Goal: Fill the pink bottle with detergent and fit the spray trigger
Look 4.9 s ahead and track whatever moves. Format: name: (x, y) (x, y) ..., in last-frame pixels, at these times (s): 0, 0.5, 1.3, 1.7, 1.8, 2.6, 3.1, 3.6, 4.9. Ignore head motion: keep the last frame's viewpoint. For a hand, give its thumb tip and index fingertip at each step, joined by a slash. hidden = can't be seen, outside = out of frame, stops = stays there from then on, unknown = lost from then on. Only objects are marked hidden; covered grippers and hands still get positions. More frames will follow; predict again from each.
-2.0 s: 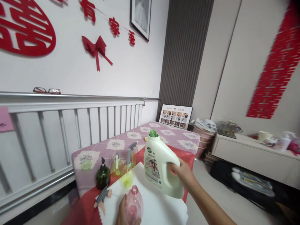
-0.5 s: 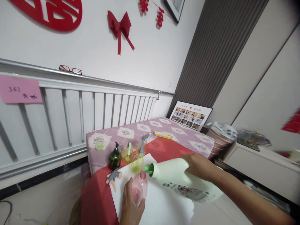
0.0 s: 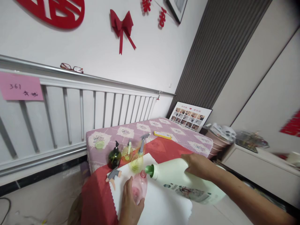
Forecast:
pale green detergent jug: (184, 181) (186, 180) (188, 177) (188, 175) stops

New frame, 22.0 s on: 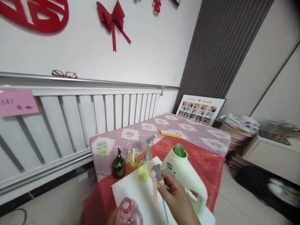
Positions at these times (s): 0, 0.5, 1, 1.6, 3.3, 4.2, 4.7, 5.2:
translucent pink bottle: hidden hidden (156, 224) (157, 224) hidden hidden outside outside
grey and peach spray trigger: (157, 176) (249, 203) (196, 189) (180, 200) (164, 208) (160, 211) (162, 206) (163, 206)
right hand: (155, 180)/(153, 172) (213, 191)/(210, 185) (185, 191)/(182, 180) (172, 201)/(166, 196) (161, 215)/(159, 210) (163, 211)/(164, 215) (163, 224)/(161, 211) (166, 222)/(157, 197)

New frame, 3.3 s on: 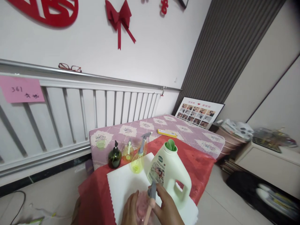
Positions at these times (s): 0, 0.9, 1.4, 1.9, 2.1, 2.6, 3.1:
translucent pink bottle: hidden hidden (148, 211) (149, 217) (149, 218) (145, 215) (144, 211)
right hand: (149, 198)/(148, 194) (151, 194)/(152, 198) (150, 205)/(149, 195) (152, 202)/(147, 183) (151, 201)/(146, 184) (148, 201)/(148, 196) (149, 200)/(146, 182)

